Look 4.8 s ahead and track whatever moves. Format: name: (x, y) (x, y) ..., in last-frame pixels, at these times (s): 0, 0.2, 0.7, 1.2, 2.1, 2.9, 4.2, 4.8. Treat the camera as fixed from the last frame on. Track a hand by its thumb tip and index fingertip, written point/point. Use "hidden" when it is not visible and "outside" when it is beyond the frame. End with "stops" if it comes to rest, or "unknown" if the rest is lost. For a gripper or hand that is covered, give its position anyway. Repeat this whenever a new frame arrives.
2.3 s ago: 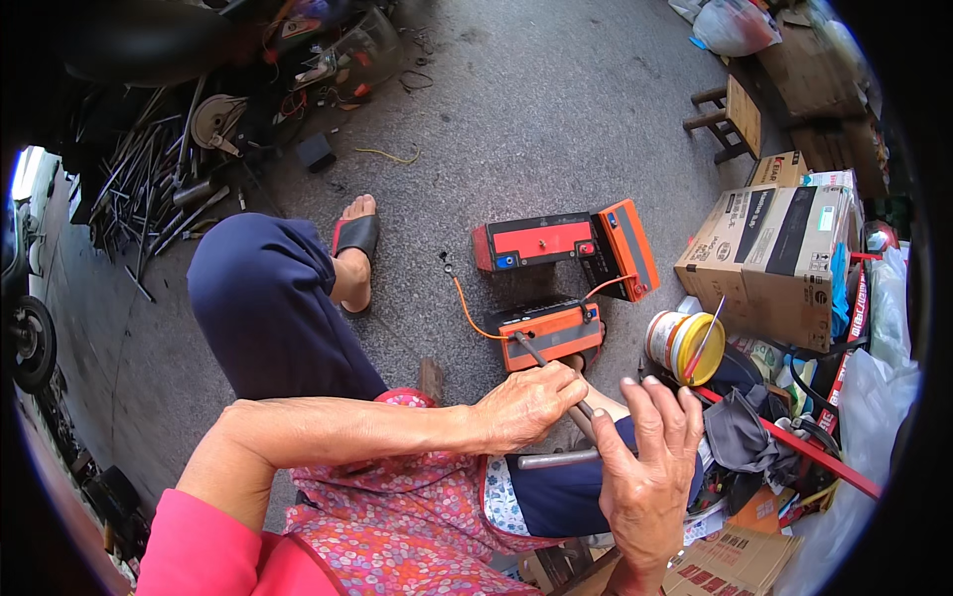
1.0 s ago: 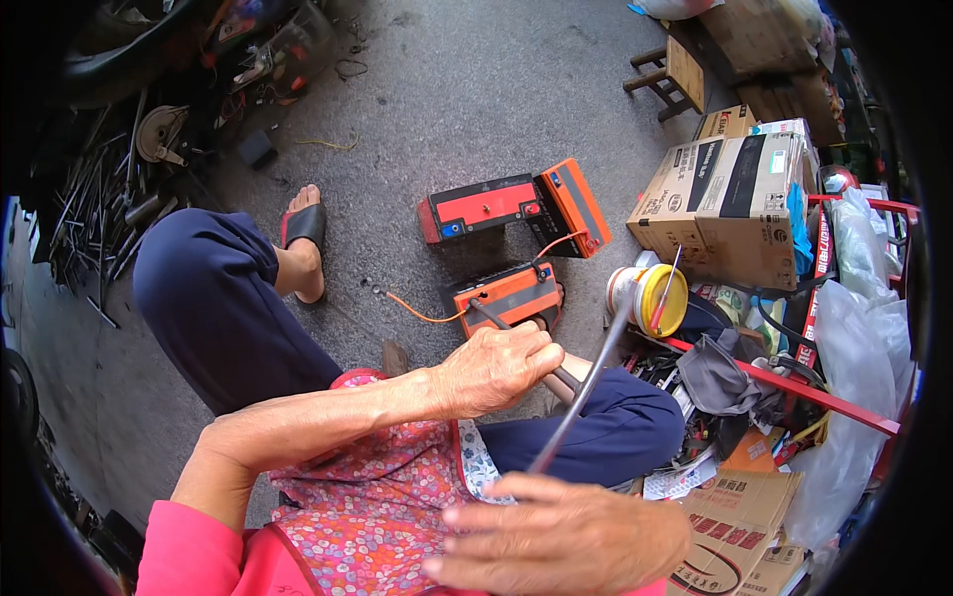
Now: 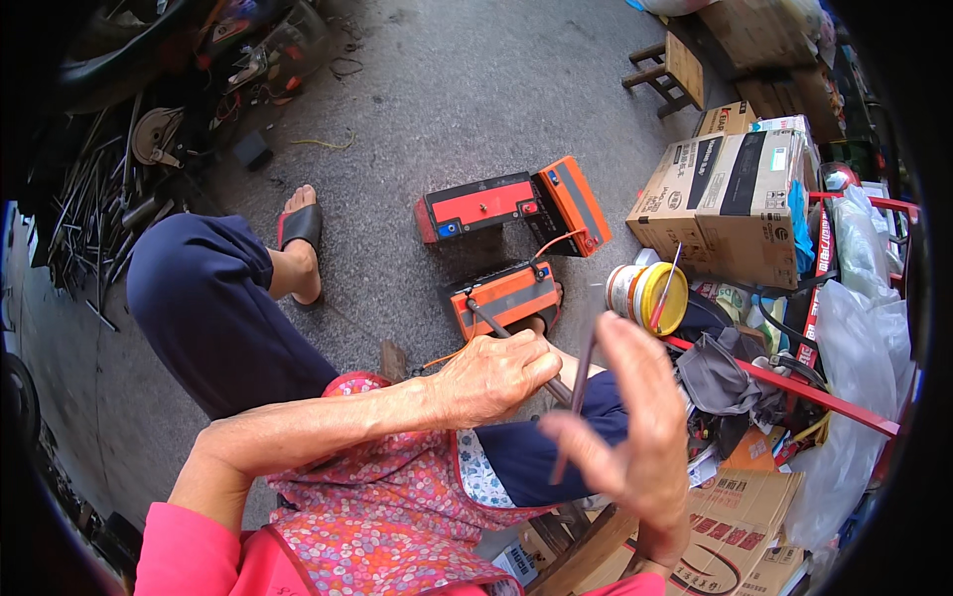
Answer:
metal T-handle socket wrench: (552, 386) (563, 368) (537, 388) (551, 387) (535, 355) (447, 268) (374, 77) (366, 106)
orange battery cable with black end caps: (439, 359) (439, 359) (439, 359) (439, 359) hidden (462, 337) (538, 393) (493, 379)
left hand: (535, 384)/(542, 372) (540, 375)/(548, 359) (533, 394)/(553, 373) (528, 384)/(547, 364) (523, 347)/(549, 322) (493, 251)/(483, 285) outside/(424, 136) outside/(430, 122)
right hand: (552, 412)/(602, 330) (509, 583)/(478, 536) (598, 423)/(601, 422) (472, 341)/(465, 331) (477, 309)/(485, 297) (461, 301)/(477, 301) (537, 295)/(525, 278) (485, 286)/(467, 291)

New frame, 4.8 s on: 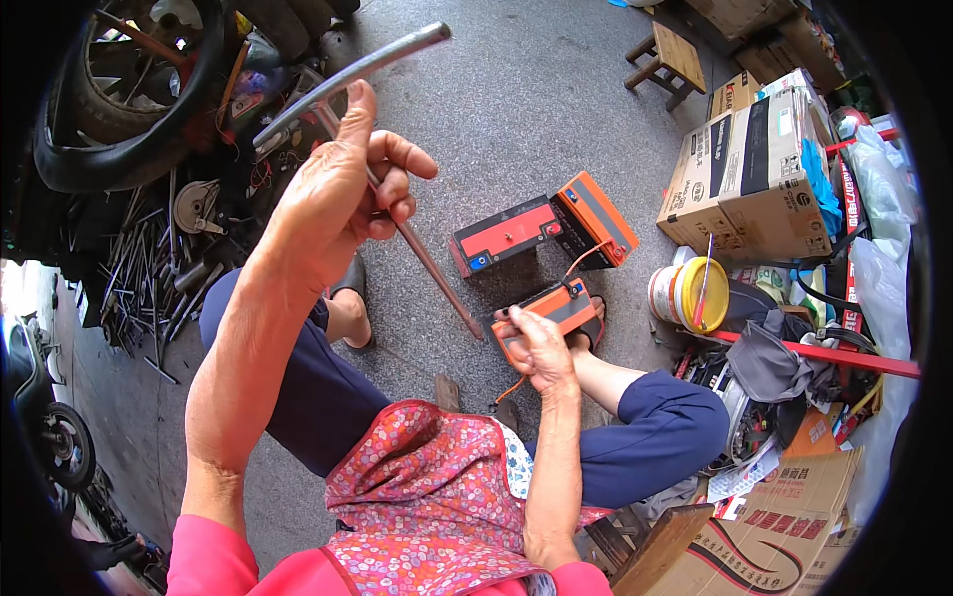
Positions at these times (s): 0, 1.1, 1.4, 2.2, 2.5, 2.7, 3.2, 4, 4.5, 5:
metal T-handle socket wrench: (363, 173) (413, 203) (449, 249) (463, 271) (435, 240) (439, 252) (477, 275) (468, 251) (495, 254) (503, 211)
orange battery cable with black end caps: (514, 389) (505, 326) (504, 322) (500, 307) (498, 301) (526, 294) (535, 303) (543, 210) (574, 215) (566, 170)
left hand: (365, 77)/(421, 174) (471, 206)/(460, 241) (518, 304)/(493, 294) (505, 285)/(486, 312) (484, 254)/(472, 277) (488, 270)/(471, 296) (546, 299)/(531, 312) (528, 228)/(521, 249) (554, 227)/(546, 250) (555, 192)/(545, 210)
right hand: (516, 309)/(502, 316) (491, 324)/(496, 326) (477, 307)/(502, 305) (483, 351)/(444, 348) (517, 308)/(481, 349) (550, 306)/(547, 364) (559, 277)/(561, 319) (631, 191)/(613, 213) (620, 197)/(618, 221) (616, 216)/(613, 233)

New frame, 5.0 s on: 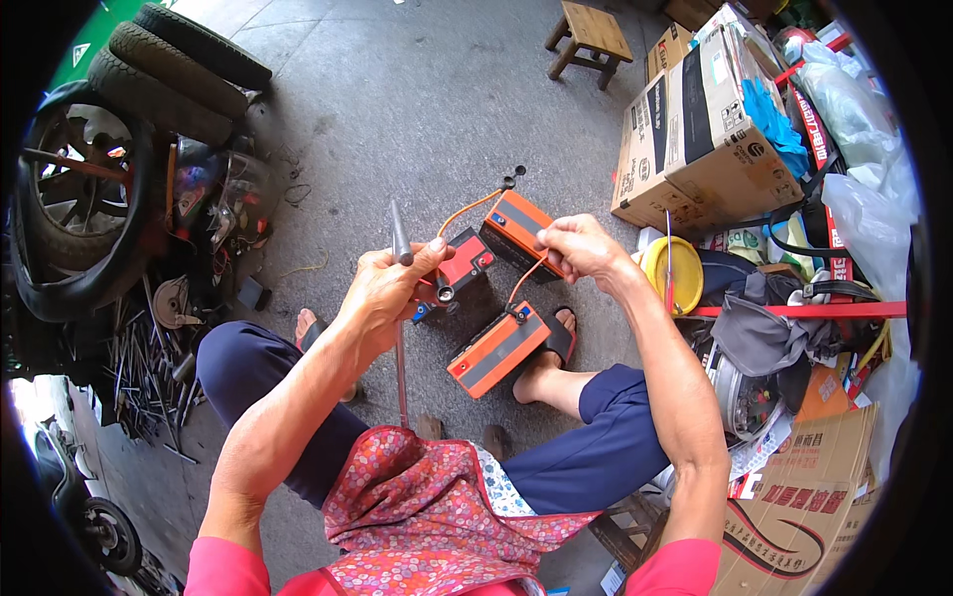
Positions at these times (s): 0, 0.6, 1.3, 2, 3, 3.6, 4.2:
metal T-handle socket wrench: (401, 276) (370, 275) (359, 316) (404, 342) (366, 359) (388, 268) (415, 267)
orange battery cable with black end caps: (454, 216) (416, 215) (509, 260) (506, 256) (507, 272) (467, 258) (445, 265)
black battery with red top: (460, 265) (460, 265) (460, 265) (439, 273) (425, 279) stops
left hand: (444, 244)/(448, 259) (410, 245)/(417, 257) (370, 269)/(369, 298) (398, 280)/(415, 297) (357, 304)/(359, 319) (443, 277)/(438, 253) (442, 274)/(448, 263)
right hand: (538, 235)/(540, 253) (450, 256)/(427, 282) (503, 261)/(497, 261) (489, 251)/(485, 245) (525, 245)/(493, 268) (478, 215)/(445, 256) (533, 272)/(517, 271)

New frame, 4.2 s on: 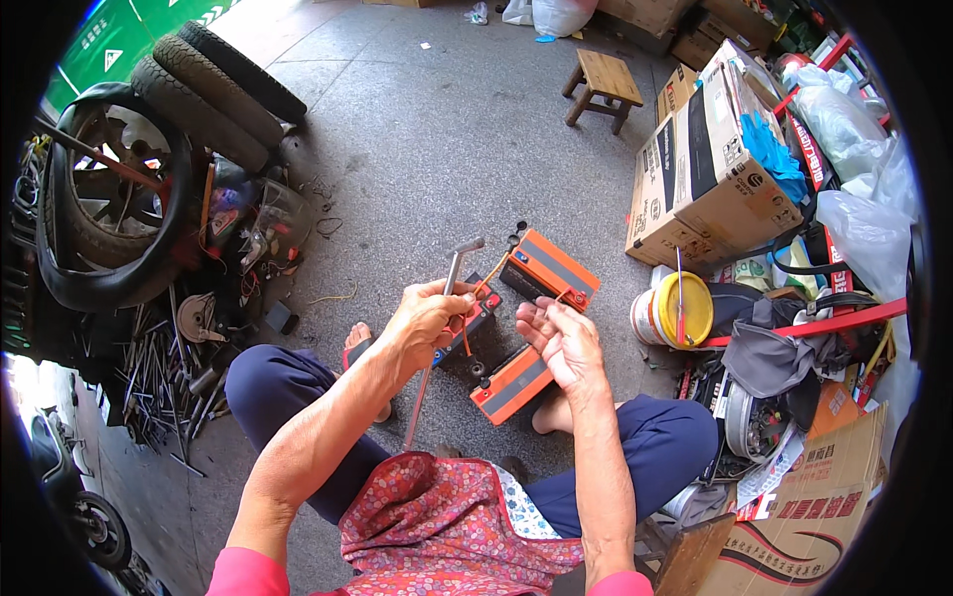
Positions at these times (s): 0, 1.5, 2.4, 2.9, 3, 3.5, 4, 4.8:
metal T-handle socket wrench: (447, 295) (479, 309) (485, 314) (489, 321) (490, 323) (496, 334) (483, 319) (470, 386)
orange battery cable with black end caps: (475, 294) (513, 317) (521, 319) (521, 327) (522, 328) (525, 337) (521, 295) (533, 374)
left hand: (472, 302)/(477, 292) (502, 328)/(512, 320) (504, 331)/(515, 328) (508, 338)/(515, 331) (507, 340)/(515, 335) (512, 343)/(514, 345) (492, 323)/(493, 330) (482, 389)/(475, 387)
right hand: (554, 303)/(539, 302) (601, 278)/(592, 282) (577, 291)/(574, 282) (568, 296)/(570, 288) (569, 297)/(571, 289) (563, 293)/(562, 285) (541, 271)/(543, 269) (563, 362)/(565, 361)

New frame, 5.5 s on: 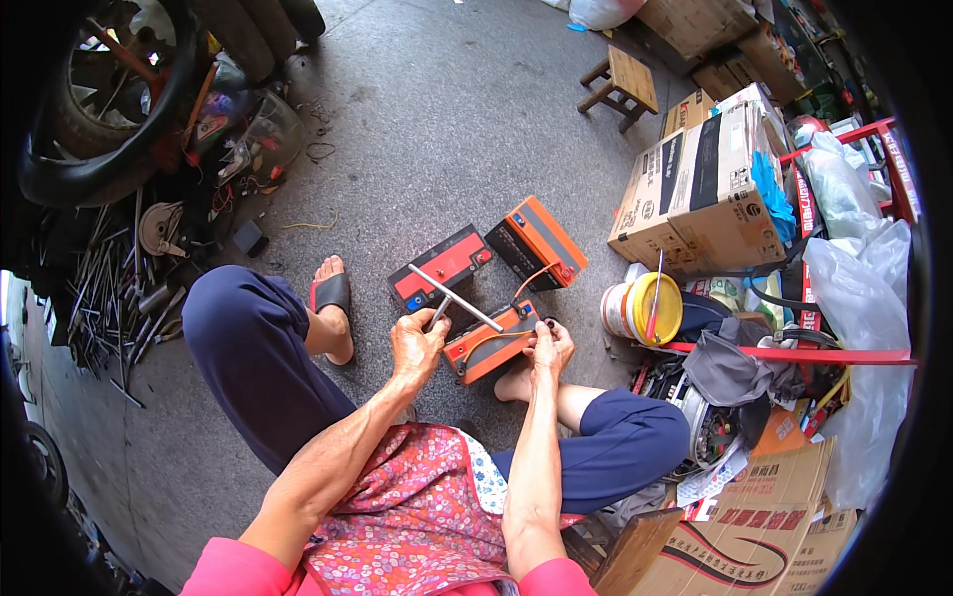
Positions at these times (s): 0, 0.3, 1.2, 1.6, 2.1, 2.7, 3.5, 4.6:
metal T-handle socket wrench: (438, 316) (438, 314) (550, 223) (553, 228) (556, 229) (548, 232) (539, 233) (520, 229)
left hand: (444, 321)/(443, 321) (444, 320)/(442, 317) (530, 240)/(535, 231) (537, 246)/(536, 239) (534, 248)/(537, 243) (531, 249)/(529, 248) (533, 252)/(544, 241) (547, 241)/(540, 245)
right hand: (540, 321)/(543, 320) (546, 322)/(549, 323) (582, 200)/(588, 218) (580, 201)/(591, 220) (584, 204)/(592, 222) (571, 210)/(578, 222) (565, 234)/(551, 213) (678, 193)/(678, 195)

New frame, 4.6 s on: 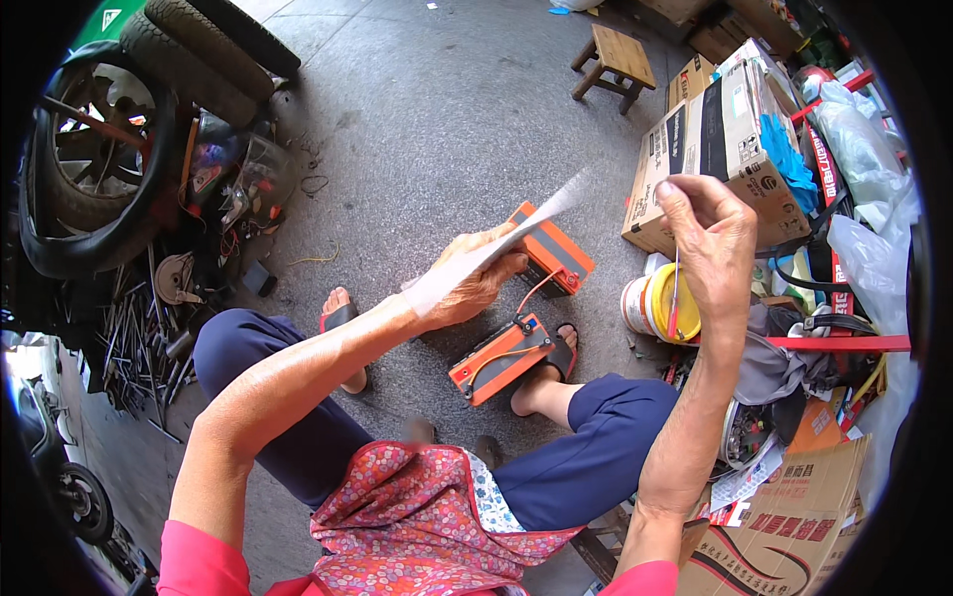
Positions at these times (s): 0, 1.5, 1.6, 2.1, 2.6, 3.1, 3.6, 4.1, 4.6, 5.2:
metal T-handle socket wrench: (494, 250) (521, 241) (518, 240) (500, 236) (488, 244) (465, 235) (470, 225) (466, 229) (433, 200) (387, 192)
left hand: (524, 260)/(519, 264) (518, 256)/(512, 251) (518, 257)/(512, 251) (512, 251)/(515, 239) (495, 250)/(500, 234) (516, 247)/(490, 253) (480, 250)/(480, 245) (489, 243)/(483, 236) (460, 222)/(457, 223) (412, 207)/(412, 210)
right hand: (662, 186)/(666, 187) (622, 161)/(645, 110) (640, 118)/(662, 84) (679, 185)/(717, 134) (627, 272)/(639, 255) (540, 303)/(547, 298) (471, 280)/(478, 268) (467, 276)/(476, 275) (471, 276)/(481, 273) (448, 287)/(457, 285)

